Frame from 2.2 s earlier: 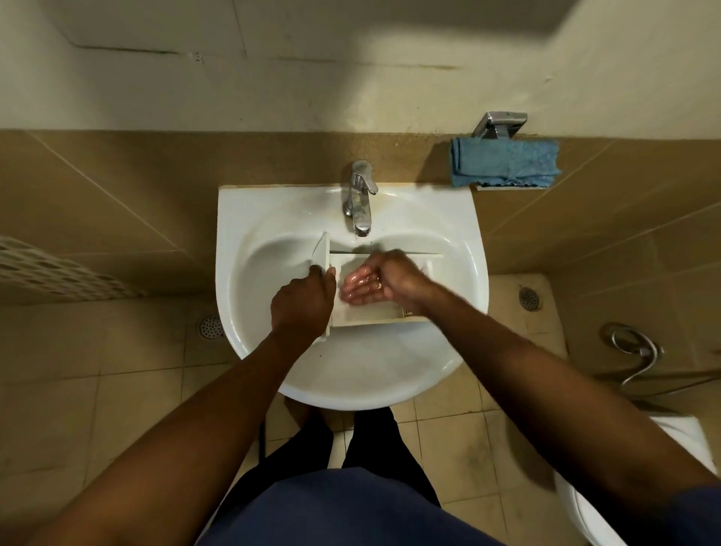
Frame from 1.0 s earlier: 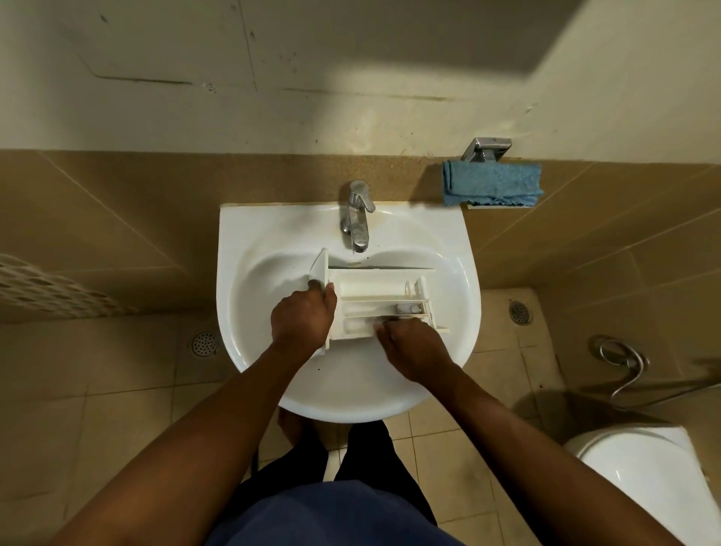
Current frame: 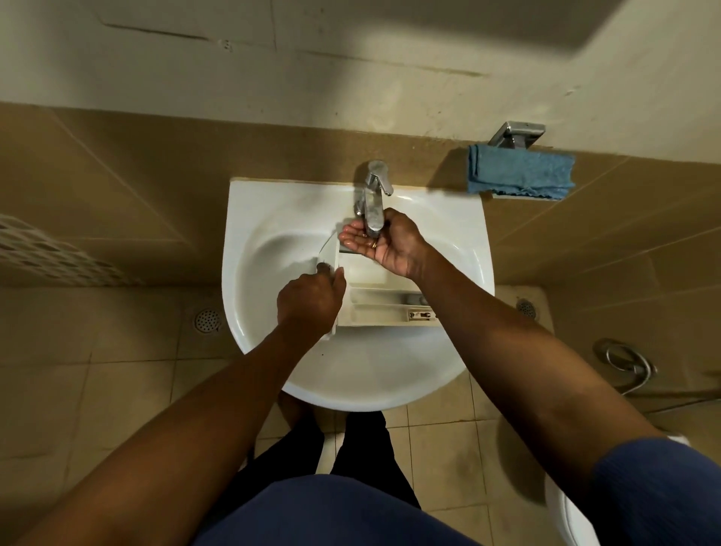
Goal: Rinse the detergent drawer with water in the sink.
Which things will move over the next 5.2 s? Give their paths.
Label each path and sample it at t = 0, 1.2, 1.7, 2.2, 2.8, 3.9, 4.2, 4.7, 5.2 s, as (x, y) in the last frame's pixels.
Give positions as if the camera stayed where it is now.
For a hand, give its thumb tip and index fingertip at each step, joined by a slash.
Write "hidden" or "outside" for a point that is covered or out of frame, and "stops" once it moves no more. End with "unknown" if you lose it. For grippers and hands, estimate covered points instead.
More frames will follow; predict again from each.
left hand: (338, 270)/(320, 283) (321, 295)/(317, 296) (325, 323)/(322, 308) (336, 303)/(325, 303) (326, 316)/(322, 304) (332, 275)/(320, 286) (330, 276)/(320, 286) (334, 276)/(320, 283) (334, 275)/(321, 280)
right hand: (373, 219)/(346, 229) (408, 333)/(405, 318) (410, 332)/(410, 323) (379, 224)/(360, 231) (375, 231)/(353, 231) (419, 323)/(416, 320) (409, 323)/(422, 326) (379, 228)/(364, 230) (378, 225)/(351, 222)

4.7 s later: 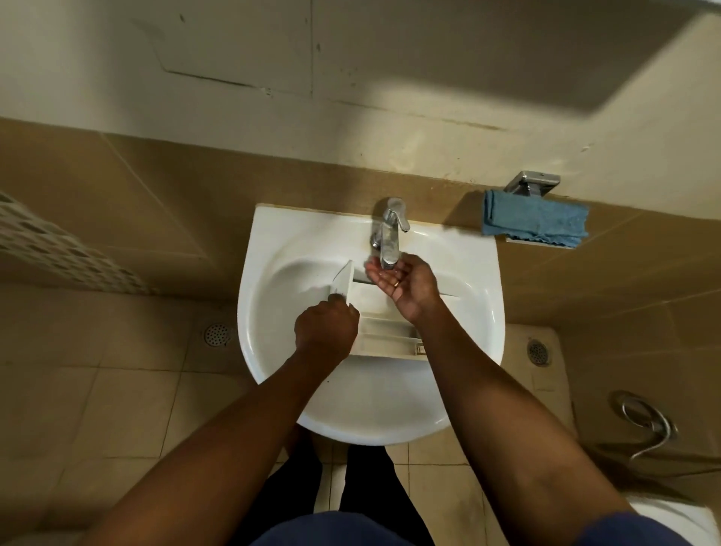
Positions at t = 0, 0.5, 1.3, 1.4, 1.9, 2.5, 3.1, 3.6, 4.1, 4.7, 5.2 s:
left hand: (346, 304)/(332, 309) (347, 303)/(334, 307) (347, 312)/(333, 321) (344, 320)/(331, 325) (345, 322)/(334, 329) (332, 323)/(333, 317) (328, 327)/(335, 321) (325, 323)/(331, 321) (325, 328)/(332, 322) (326, 328)/(332, 320) (329, 322)/(333, 316)
right hand: (394, 261)/(380, 262) (394, 258)/(368, 253) (442, 331)/(431, 349) (451, 333)/(449, 353) (413, 363)/(415, 367) (462, 369)/(450, 361) (431, 365)/(424, 364) (465, 379)/(443, 356) (431, 377)/(427, 373) (416, 373)/(410, 352) (414, 340)/(414, 348)

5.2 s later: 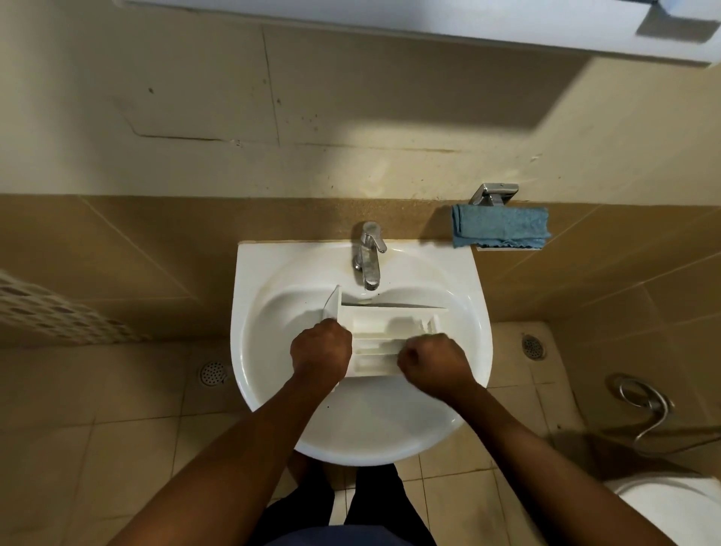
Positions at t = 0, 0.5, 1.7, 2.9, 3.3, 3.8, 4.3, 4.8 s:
left hand: (322, 348)/(325, 342) (317, 371)/(326, 365) (321, 345)/(325, 344) (322, 349)/(325, 343) (323, 348)/(324, 343) (323, 348)/(323, 343) (322, 347)/(325, 343) (327, 352)/(324, 351)
right hand: (405, 354)/(406, 363) (373, 283)/(354, 276) (416, 311)/(394, 315) (425, 379)/(416, 372) (426, 379)/(421, 371) (446, 392)/(432, 370) (416, 383)/(425, 387) (395, 327)/(391, 336)

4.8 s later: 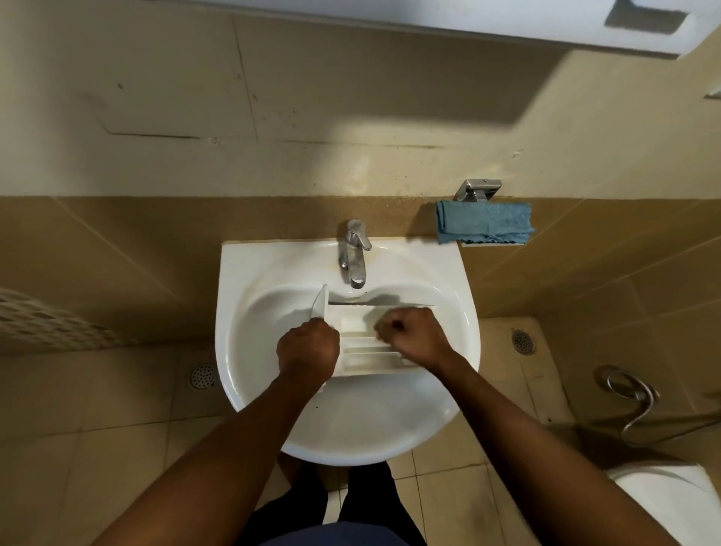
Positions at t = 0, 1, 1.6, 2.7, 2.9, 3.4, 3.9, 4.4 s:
left hand: (314, 352)/(310, 351) (302, 371)/(312, 363) (306, 360)/(312, 357) (306, 351)/(314, 345) stops
right hand: (382, 324)/(378, 334) (358, 278)/(334, 271) (402, 308)/(384, 323) (431, 361)/(428, 363) (380, 380)/(390, 387) (387, 380)/(396, 380) (401, 384)/(406, 372) (373, 358)/(374, 364)

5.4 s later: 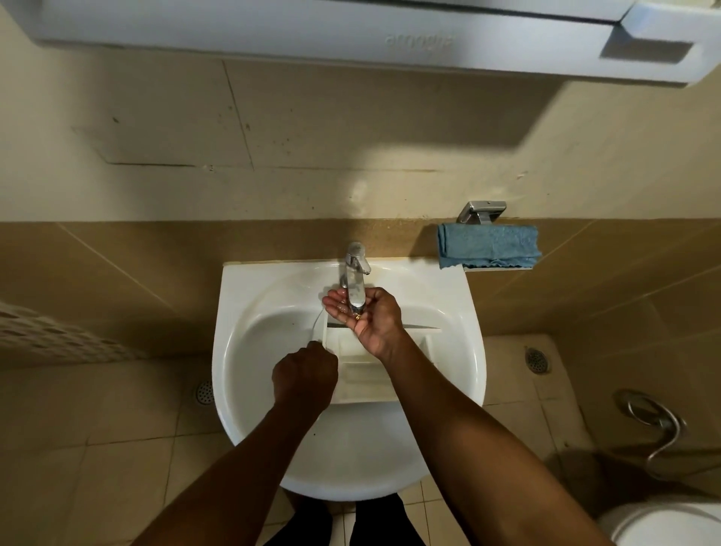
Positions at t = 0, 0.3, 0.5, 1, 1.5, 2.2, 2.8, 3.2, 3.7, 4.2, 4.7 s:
left hand: (299, 385)/(312, 386) (296, 389)/(309, 389) (306, 398)/(314, 390) (308, 372)/(313, 369) (302, 377)/(303, 376) (309, 372)/(310, 370) (306, 378)/(311, 375) (305, 374)/(313, 371) (306, 380)/(311, 382) (306, 371)/(311, 368) (302, 396)/(311, 392)
right hand: (358, 294)/(330, 295) (358, 292)/(331, 294) (360, 295)/(334, 299) (409, 360)/(397, 378) (414, 399)/(414, 406) (434, 400)/(428, 393) (382, 407)/(393, 406) (428, 393)/(423, 381) (413, 389)/(412, 389) (392, 302)/(381, 310) (355, 289)/(332, 296)

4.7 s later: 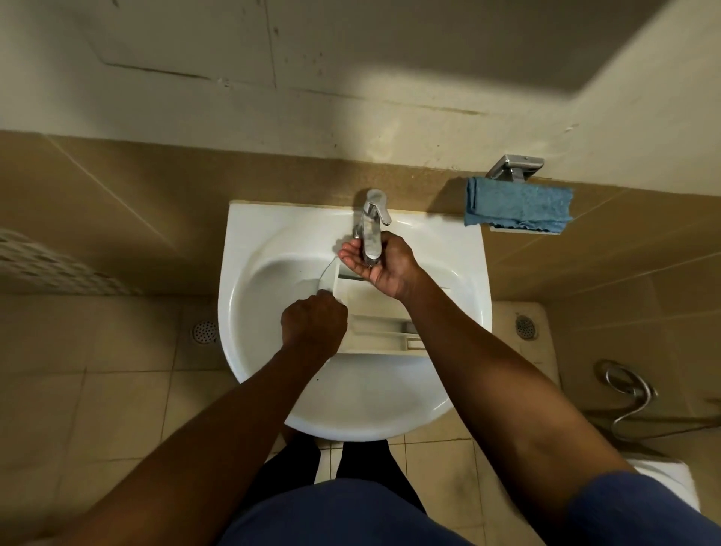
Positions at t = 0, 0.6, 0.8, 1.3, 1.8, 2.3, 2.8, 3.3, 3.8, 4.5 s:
white plastic detergent drawer: (381, 317) (384, 319) (382, 318) (382, 320) (380, 318) (381, 319) (381, 319) (379, 319) (363, 322) (339, 311)
left hand: (309, 343)/(318, 340) (310, 322)/(316, 326) (311, 325)/(316, 327) (315, 321)/(315, 324) (315, 320)/(318, 317) (315, 331)/(318, 331) (311, 339)/(313, 336) (336, 299)/(324, 305) (327, 316)/(302, 301) (318, 294)/(282, 279)
right hand: (370, 240)/(347, 245) (404, 304)/(387, 324) (410, 342)/(405, 354) (406, 356)/(414, 372) (425, 343)/(425, 341) (441, 346)/(438, 338) (395, 363)/(406, 366) (437, 345)/(429, 344) (451, 330)/(443, 322) (384, 250)/(368, 256)

